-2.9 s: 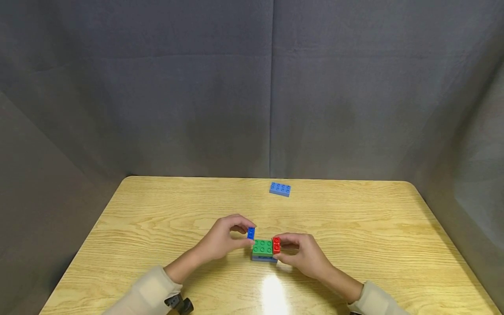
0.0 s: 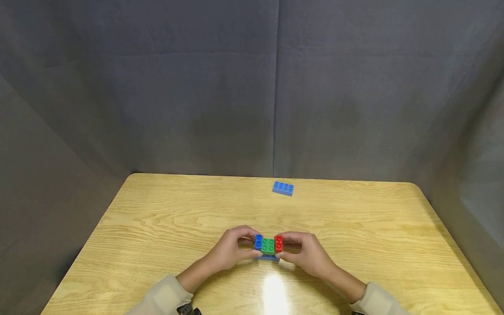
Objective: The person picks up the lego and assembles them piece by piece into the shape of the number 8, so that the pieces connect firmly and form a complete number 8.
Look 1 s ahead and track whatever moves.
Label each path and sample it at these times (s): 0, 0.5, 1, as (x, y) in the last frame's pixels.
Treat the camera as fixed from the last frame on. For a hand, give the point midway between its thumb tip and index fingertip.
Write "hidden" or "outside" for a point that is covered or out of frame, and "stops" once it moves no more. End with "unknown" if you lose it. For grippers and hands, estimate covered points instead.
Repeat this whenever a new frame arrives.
right hand: (275, 242) (282, 224) (291, 193)

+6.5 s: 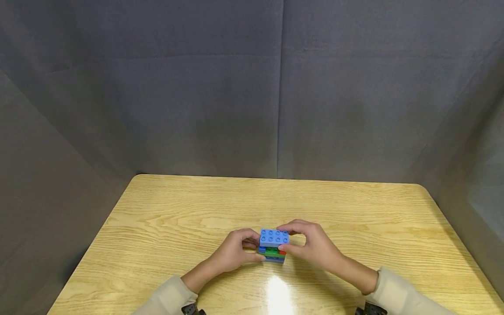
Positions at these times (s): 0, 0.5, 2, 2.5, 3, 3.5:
left hand: (265, 245) (265, 246) (265, 246) (266, 246) (266, 247) (250, 226)
right hand: (277, 235) (275, 238) (276, 240) (275, 237) (275, 238) (291, 217)

